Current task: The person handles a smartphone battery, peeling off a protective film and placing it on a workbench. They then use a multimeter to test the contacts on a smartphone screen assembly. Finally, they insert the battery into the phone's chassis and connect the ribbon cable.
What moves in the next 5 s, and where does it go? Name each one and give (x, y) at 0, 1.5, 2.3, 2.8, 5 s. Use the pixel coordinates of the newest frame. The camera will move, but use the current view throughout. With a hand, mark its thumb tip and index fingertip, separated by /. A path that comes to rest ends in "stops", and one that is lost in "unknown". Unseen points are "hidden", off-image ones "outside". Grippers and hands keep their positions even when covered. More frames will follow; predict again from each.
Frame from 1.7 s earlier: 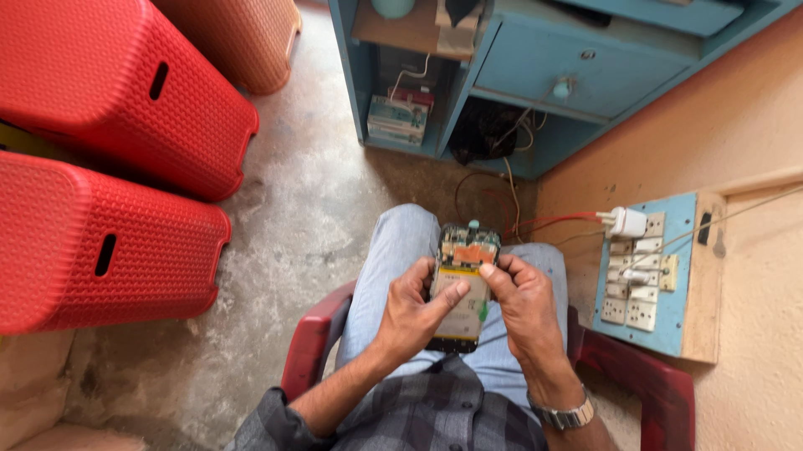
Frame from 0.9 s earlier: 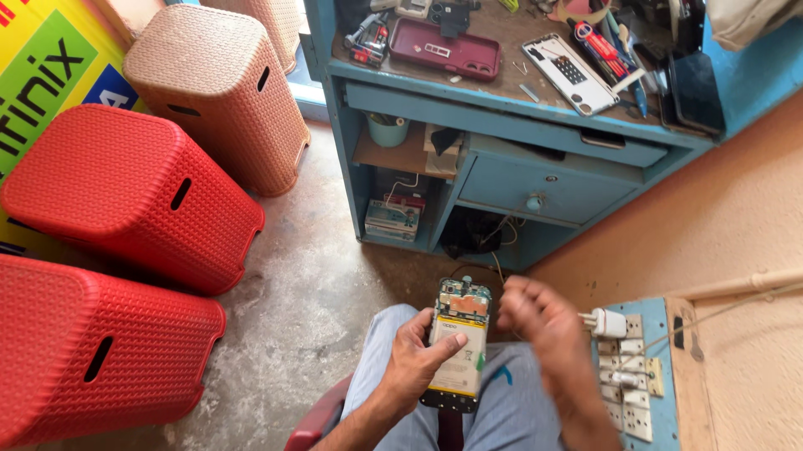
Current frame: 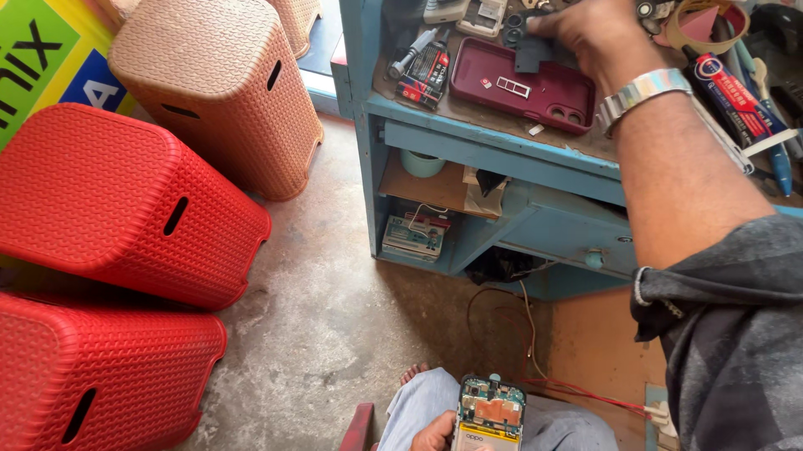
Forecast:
opened smartphone with exposed battery: (487, 438) (465, 429) (460, 432) (462, 424) outside
black camera and motherboard cover plate: (527, 43) (611, 52) (624, 36) (627, 46) hidden
left hand: (487, 448)/(484, 418) (467, 422)/(468, 403) (462, 425)/(464, 405) (465, 418)/(463, 395) outside
right hand: (532, 17)/(549, 16) (628, 51)/(634, 32) (655, 39)/(648, 33) (642, 50)/(639, 43) unknown

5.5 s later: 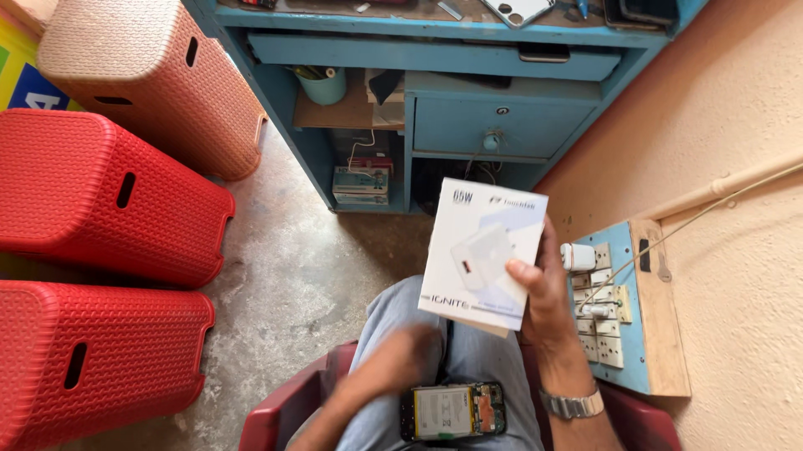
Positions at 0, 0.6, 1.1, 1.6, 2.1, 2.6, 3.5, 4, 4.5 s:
opened smartphone with exposed battery: (452, 411) (452, 411) (452, 411) (452, 411) (452, 411) (452, 411) (445, 392) (461, 383) (464, 388)
white 65W charger box: (483, 253) (375, 293) (337, 318) (270, 301) (263, 283) (240, 285) (124, 378) (12, 352) (4, 373)
white 65W charger box: (487, 328) (460, 282) (403, 275) (415, 257) (357, 278) (346, 283) (125, 316) outside outside
left hand: (425, 352)/(441, 330) (349, 294)/(360, 281) (320, 327)/(327, 293) (286, 323)/(276, 302) (303, 313)/(301, 291) (342, 326)/(291, 290) (108, 351)/(117, 325) outside outside
right hand: (511, 263)/(522, 204) (479, 256)/(487, 223) (414, 260)/(427, 222) (473, 239)/(462, 236) (380, 315)/(384, 287) (376, 311)/(367, 288) (452, 382)/(445, 321) (469, 403)/(462, 345) (470, 405)/(461, 355)

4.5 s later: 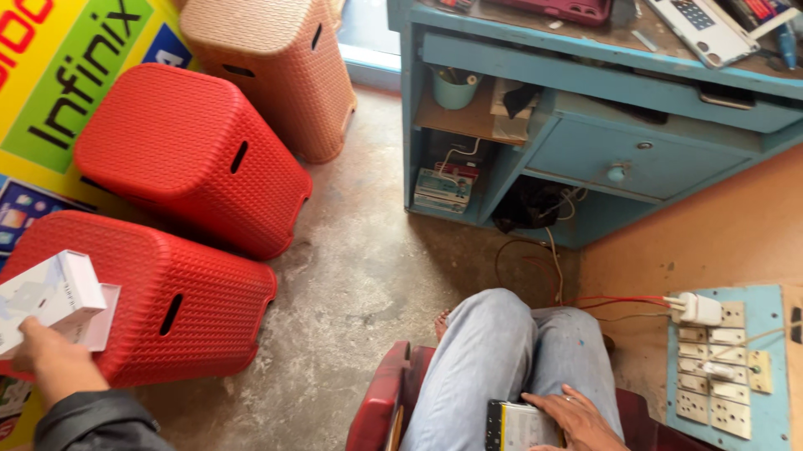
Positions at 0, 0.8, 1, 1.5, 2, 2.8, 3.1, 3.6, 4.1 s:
opened smartphone with exposed battery: (533, 428) (553, 417) (564, 420) (576, 372) (571, 384) (537, 337) (530, 329) (527, 330) (526, 324)
white 65W charger box: (100, 318) (143, 331) (143, 331) (143, 331) (143, 331) hidden hidden hidden hidden
left hand: (65, 336)/(49, 348) (511, 397)/(497, 340) (538, 417)/(530, 389) (540, 388)/(529, 373) (576, 383)/(570, 373) (540, 327)/(542, 321) (531, 330)/(534, 319) (528, 331)/(530, 320) (525, 316)/(521, 296)
right hand: (534, 447)/(526, 391) (550, 394)/(535, 380) (566, 393)/(548, 373) (620, 383)/(607, 350) (594, 375)/(583, 350) (724, 35)/(715, 38) (667, 2)/outside (666, 9)/(672, 24) (690, 108)/(690, 114)

